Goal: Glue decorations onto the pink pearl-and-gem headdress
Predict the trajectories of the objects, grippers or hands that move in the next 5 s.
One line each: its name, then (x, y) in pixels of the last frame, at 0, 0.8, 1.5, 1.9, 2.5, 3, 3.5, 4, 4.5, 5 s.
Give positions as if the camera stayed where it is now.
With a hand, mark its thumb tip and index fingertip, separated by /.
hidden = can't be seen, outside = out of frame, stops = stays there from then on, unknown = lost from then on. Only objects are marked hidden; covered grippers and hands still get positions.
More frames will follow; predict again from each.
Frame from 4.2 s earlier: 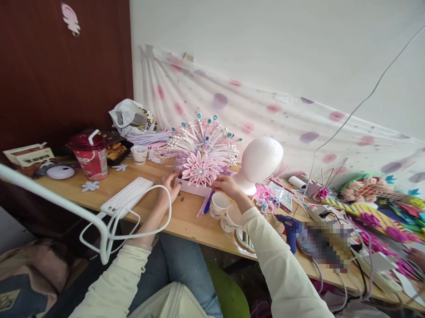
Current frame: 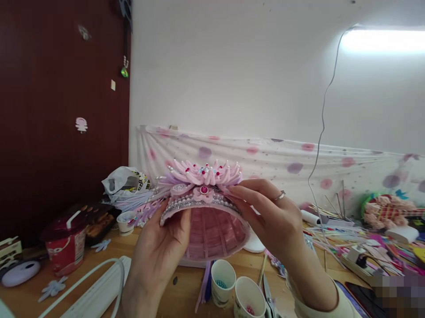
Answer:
pink pearl-and-gem headdress: (203, 200) (209, 200) (209, 199) (208, 199) (208, 200) (210, 202) (210, 203) (212, 202) (210, 204) (209, 194)
left hand: (167, 200)/(179, 184) (172, 206)/(182, 189) (175, 206)/(183, 189) (175, 207)/(183, 189) (173, 207)/(184, 190) (175, 209)/(188, 193) (175, 207)/(186, 190) (175, 205)/(186, 191) (175, 206)/(188, 193) (179, 214)/(185, 197)
right hand: (238, 197)/(229, 193) (246, 198)/(237, 195) (241, 203)/(238, 202) (239, 204)/(232, 202) (246, 197)/(238, 198) (248, 196)/(241, 199) (250, 194)/(254, 211) (255, 198)/(245, 204) (264, 211)/(252, 210) (298, 248)/(288, 262)

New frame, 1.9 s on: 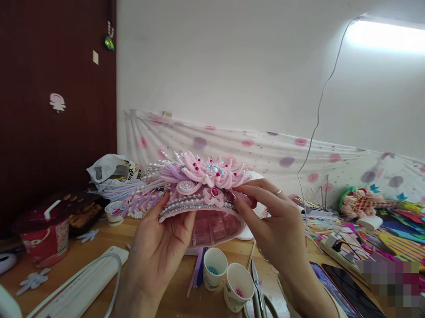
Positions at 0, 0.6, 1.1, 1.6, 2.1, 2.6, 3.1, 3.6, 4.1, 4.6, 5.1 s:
left hand: (169, 197)/(177, 178) (167, 197)/(178, 180) (169, 199)/(183, 183) (169, 197)/(181, 180) (168, 195)/(181, 181) (169, 196)/(182, 183) (172, 205)/(180, 187) (163, 214)/(170, 196) (166, 212)/(167, 195) (172, 215)/(177, 192) (170, 217)/(175, 194)
right hand: (238, 196)/(231, 193) (246, 188)/(237, 189) (248, 187)/(241, 190) (250, 185)/(254, 202) (256, 190)/(245, 195) (264, 202)/(253, 202) (295, 239)/(284, 253) (247, 219)/(239, 206) (244, 235)/(242, 222) (246, 223)/(239, 208) (265, 232)/(264, 208)

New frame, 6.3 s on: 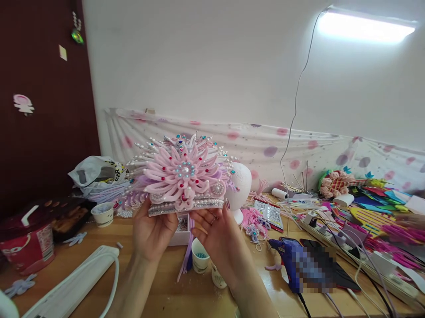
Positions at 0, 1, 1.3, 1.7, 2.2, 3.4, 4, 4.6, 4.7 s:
left hand: (154, 195)/(163, 178) (142, 218)/(149, 211) (146, 188)/(141, 192) (171, 177)/(172, 176) (186, 183)/(178, 171) (172, 189)/(175, 177) (165, 184)/(170, 179) (133, 195)/(132, 196) (133, 206)/(134, 213)
right hand: (222, 204)/(205, 206) (206, 186)/(208, 169) (206, 183)/(207, 169) (207, 185)/(206, 168) (205, 186)/(205, 176) (209, 191)/(209, 173) (203, 194)/(206, 183) (203, 196)/(201, 184) (202, 202)/(201, 187)

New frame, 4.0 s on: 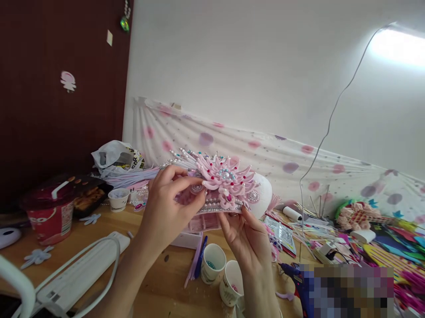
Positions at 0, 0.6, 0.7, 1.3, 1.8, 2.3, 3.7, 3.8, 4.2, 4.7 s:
pink pearl-and-gem headdress: (214, 184) (215, 176) (218, 173) (230, 176) (230, 178) hidden (207, 178) stops
left hand: (200, 187)/(204, 183) (167, 193)/(164, 193) (167, 205)/(162, 211) (189, 227)/(163, 226) (191, 216)/(186, 208) (181, 212)/(179, 208) (180, 210)/(184, 192) (179, 210)/(183, 192) (177, 210)/(180, 190) (177, 210)/(178, 189)
right hand: (237, 206)/(242, 194) (231, 206)/(229, 192) (231, 212)/(228, 195) (231, 222)/(231, 204) (234, 223)/(235, 207) unknown

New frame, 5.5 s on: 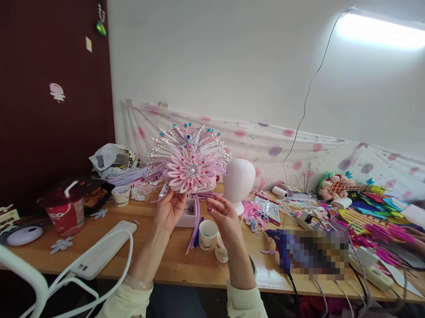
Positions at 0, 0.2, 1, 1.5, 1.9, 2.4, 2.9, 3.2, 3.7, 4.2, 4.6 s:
pink pearl-and-gem headdress: (190, 161) (188, 162) (195, 165) (200, 169) (204, 167) (206, 168) (206, 167) (206, 166) (199, 164) (196, 165) (199, 168)
left hand: (172, 189)/(174, 176) (171, 190)/(173, 177) (175, 191)/(176, 178) (178, 197)/(178, 198) (185, 190)/(181, 192) (184, 197)/(180, 197) (185, 196)/(179, 197) (174, 192)/(176, 197) (175, 188)/(178, 175) stops
right hand: (211, 203)/(215, 199) (222, 195)/(219, 197) (221, 188)/(215, 193) (220, 181)/(218, 180) (219, 186)/(217, 180) (218, 186)/(219, 179) (220, 185)/(219, 179) (221, 185)/(219, 178) (224, 187)/(215, 190) (218, 195)/(220, 190) (215, 199)/(214, 193)

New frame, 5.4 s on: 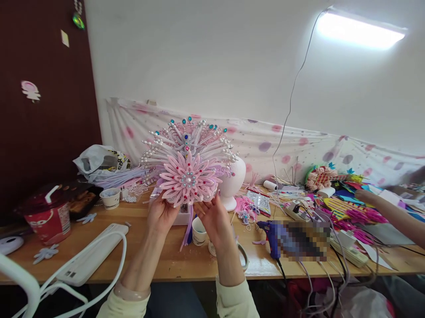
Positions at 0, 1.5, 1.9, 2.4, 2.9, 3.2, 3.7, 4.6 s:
pink pearl-and-gem headdress: (188, 165) (196, 169) (196, 168) (195, 170) (197, 168) (191, 168) stops
left hand: (166, 189)/(171, 175) (181, 195)/(173, 193) (173, 195)/(169, 192) (177, 198)/(175, 192) (167, 200)/(164, 205) (173, 198)/(172, 184) (171, 196)/(170, 184) (169, 199)/(169, 184)
right hand: (214, 192)/(207, 192) (210, 194)/(211, 184) (209, 194)/(211, 186) (209, 196)/(211, 186) (209, 197)/(211, 189) stops

